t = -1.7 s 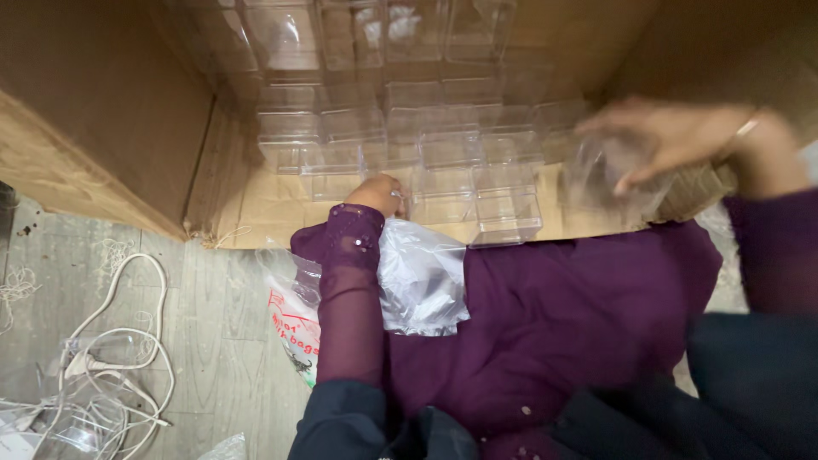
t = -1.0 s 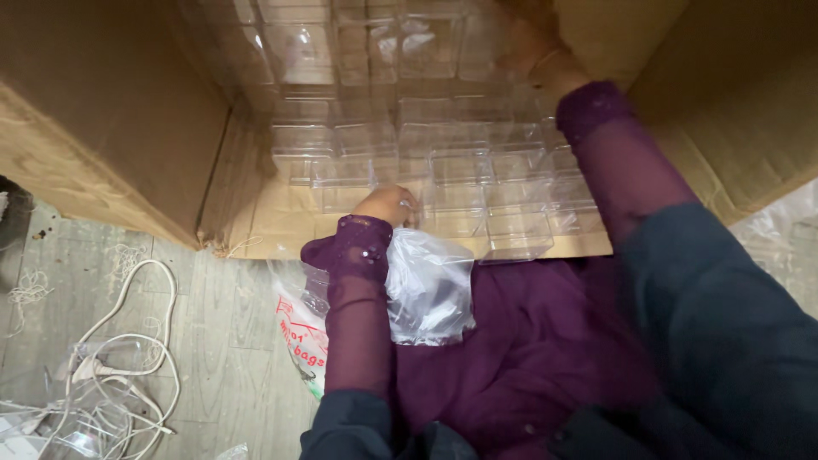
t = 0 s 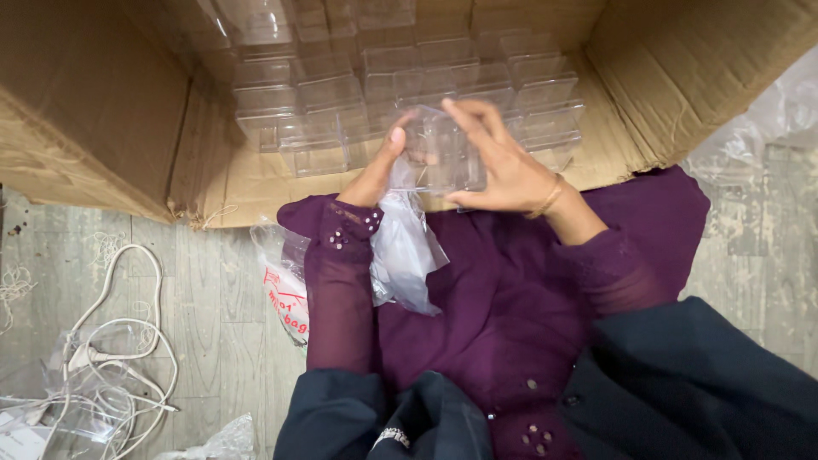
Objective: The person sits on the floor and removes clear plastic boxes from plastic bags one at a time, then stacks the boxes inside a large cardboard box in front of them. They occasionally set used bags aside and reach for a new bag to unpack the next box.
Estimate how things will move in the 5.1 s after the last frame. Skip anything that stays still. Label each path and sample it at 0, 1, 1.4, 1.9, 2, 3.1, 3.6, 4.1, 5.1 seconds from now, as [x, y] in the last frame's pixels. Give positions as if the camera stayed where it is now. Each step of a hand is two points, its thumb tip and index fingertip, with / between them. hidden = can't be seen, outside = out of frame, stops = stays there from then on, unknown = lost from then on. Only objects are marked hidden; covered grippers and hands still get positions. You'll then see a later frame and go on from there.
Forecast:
clear plastic box: [438, 151] [442, 146] [437, 154] [593, 133] [606, 132] [580, 166] stops
clear plastic box: hidden hidden hidden hidden hidden hidden hidden [407, 26] [427, 178]
thin clear plastic bag: [406, 249] [416, 247] [410, 251] [418, 243] [419, 245] [453, 249] [435, 235] [444, 289] [476, 297]
left hand: [395, 131]/[420, 115] [404, 128]/[432, 121] [405, 129]/[437, 126] [408, 145]/[408, 140] [406, 151]/[406, 146] [434, 179]/[433, 169] [422, 177]/[435, 164] [487, 251]/[505, 265] [518, 262]/[526, 273]
right hand: [452, 201]/[449, 101] [450, 197]/[452, 102] [445, 205]/[448, 109] [566, 166]/[651, 107] [574, 162]/[661, 112] unknown

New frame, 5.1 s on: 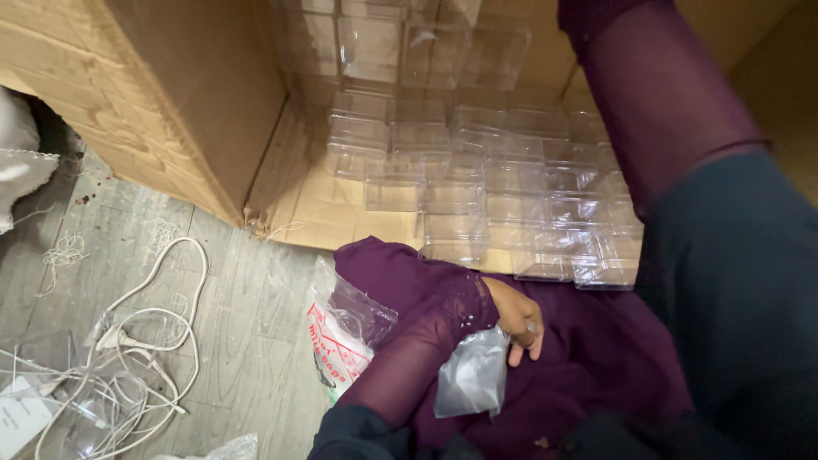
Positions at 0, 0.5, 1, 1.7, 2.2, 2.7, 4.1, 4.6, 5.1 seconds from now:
clear plastic box: hidden hidden [403, 152] [300, 188] [294, 185] stops
clear plastic box: hidden hidden hidden [503, 64] [503, 64] [506, 78] [263, 230] stops
clear plastic box: hidden hidden hidden [432, 73] [424, 73] [415, 73] [415, 73] hidden hidden
thin clear plastic bag: [473, 373] [475, 385] [470, 383] [473, 384] [480, 389] [480, 389] [481, 370] [472, 364] [463, 359]
left hand: [526, 346]/[531, 359] [528, 358]/[532, 369] [519, 359]/[522, 371] [521, 355]/[523, 365] [529, 360]/[532, 369] [526, 356]/[529, 366] [527, 339]/[527, 348] [518, 333]/[524, 342] [506, 328]/[513, 336]

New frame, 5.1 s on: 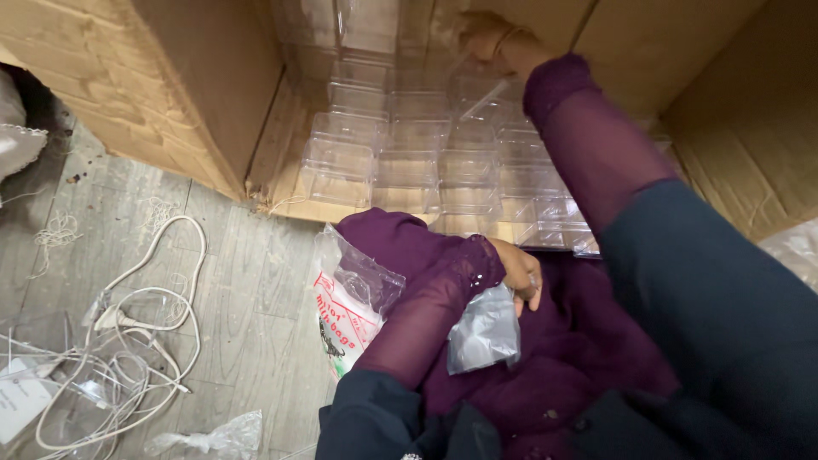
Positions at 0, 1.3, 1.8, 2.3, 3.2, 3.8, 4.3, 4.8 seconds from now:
clear plastic box: hidden [506, 279] [538, 338] [524, 339] [513, 329] [506, 316] [523, 319] [531, 320]
thin clear plastic bag: [484, 330] [444, 358] [476, 414] [462, 408] [454, 396] [449, 395] [457, 403] [461, 405]
left hand: [526, 300]/[532, 308] [443, 252]/[511, 245] [484, 328]/[535, 273] [480, 325]/[512, 265] [481, 281]/[516, 262] [478, 268]/[501, 246] [506, 275]/[530, 256] [516, 275]/[540, 260]

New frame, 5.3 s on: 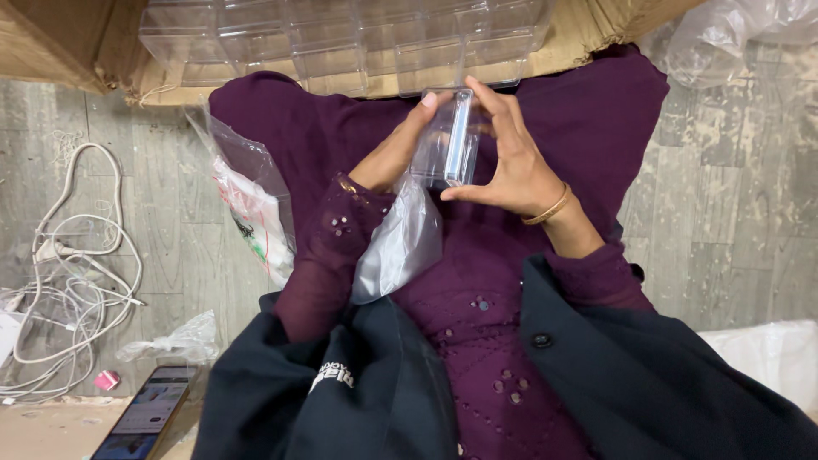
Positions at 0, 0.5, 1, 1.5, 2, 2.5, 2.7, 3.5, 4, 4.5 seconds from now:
clear plastic box: [445, 141] [492, 119] [451, 124] [452, 111] [452, 111] [449, 111] [466, 114] [500, 115] [495, 225] hidden
thin clear plastic bag: [400, 243] [407, 223] [410, 218] [419, 203] [427, 203] [441, 177] [460, 175] [514, 143] [495, 210] [728, 52]
thin clear plastic bag: hidden hidden hidden hidden hidden hidden hidden [462, 198] [490, 188] [517, 179]
left hand: [428, 100]/[460, 98] [441, 97]/[440, 88] [427, 122]/[413, 102] [422, 103]/[440, 102] [410, 111]/[417, 130] [416, 111]/[409, 108] [433, 104]/[431, 89] [459, 61]/[456, 58] [548, 110]/[546, 116] [512, 102]/[529, 91]
right hand: [443, 197]/[471, 81] [457, 144]/[541, 76] [484, 124]/[501, 88] [456, 137]/[453, 130] [475, 130]/[468, 145] [491, 103]/[485, 84] [521, 106]/[513, 88] [543, 64]/[533, 64] [532, 167]/[506, 149] [815, 33]/[802, 33]

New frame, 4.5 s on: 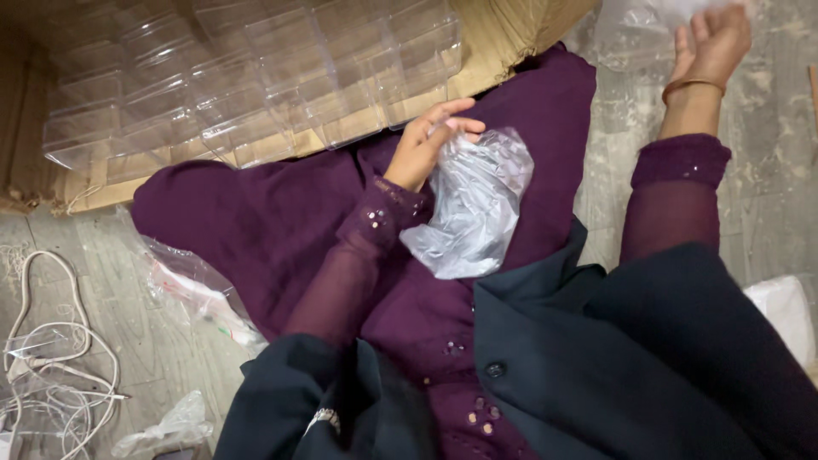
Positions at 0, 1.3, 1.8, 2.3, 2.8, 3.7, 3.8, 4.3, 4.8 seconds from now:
clear plastic box: [415, 89] [411, 99] [452, 147] [457, 222] [682, 24] hidden hidden hidden hidden
thin clear plastic bag: [470, 204] [426, 166] [467, 166] [450, 198] [675, 21] [652, 15] stops
thin clear plastic bag: hidden hidden [449, 245] [433, 260] [471, 211] [462, 199] [456, 202] [369, 214] [361, 199]
left hand: [455, 121]/[471, 105] [376, 114]/[370, 91] [405, 120]/[406, 108] [446, 101]/[450, 114] [447, 128]/[449, 109] [420, 137]/[430, 122] [418, 138]/[429, 130] [328, 139]/[340, 143] [332, 132]/[342, 148]
right hand: outside [461, 87]/[436, 63] [486, 92]/[479, 86] [475, 165]/[447, 165] [722, 45]/[702, 42] [460, 126]/[457, 121] [457, 124]/[453, 120] [445, 106]/[435, 130] [395, 133]/[393, 131]

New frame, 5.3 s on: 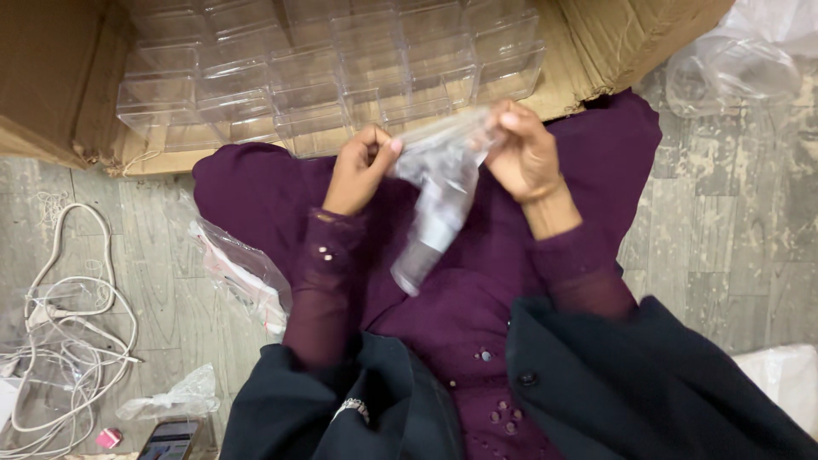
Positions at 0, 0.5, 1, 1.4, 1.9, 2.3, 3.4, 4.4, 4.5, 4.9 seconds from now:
clear plastic box: [159, 107] [159, 107] [159, 107] [159, 107] [159, 107] [160, 101] [171, 74] hidden hidden hidden
clear plastic box: [441, 115] [448, 174] [453, 229] [706, 129] hidden hidden hidden hidden hidden hidden
thin clear plastic bag: [441, 192] [448, 187] [441, 215] [699, 119] [773, 15] hidden hidden hidden hidden hidden
printed milk bags packet: [243, 275] [243, 275] [243, 275] [243, 275] [243, 275] [243, 275] [243, 275] [283, 245] [320, 237] [347, 227]
left hand: [390, 140]/[384, 149] [403, 144]/[404, 140] [450, 110]/[452, 115] [265, 82]/[270, 68] [78, 127]/[43, 120] [140, 95]/[96, 91] [388, 116]/[345, 68] [362, 235]/[356, 227] [402, 239]/[388, 219] [320, 236]/[283, 208]
right hand: [501, 117]/[491, 126] [480, 126]/[474, 118] [470, 180]/[443, 174] [750, 148]/[739, 137] [803, 3]/[778, 0] [567, 90]/[567, 74] [474, 103]/[475, 69] [428, 176]/[412, 163] [419, 176]/[400, 165] [418, 158]/[401, 157]

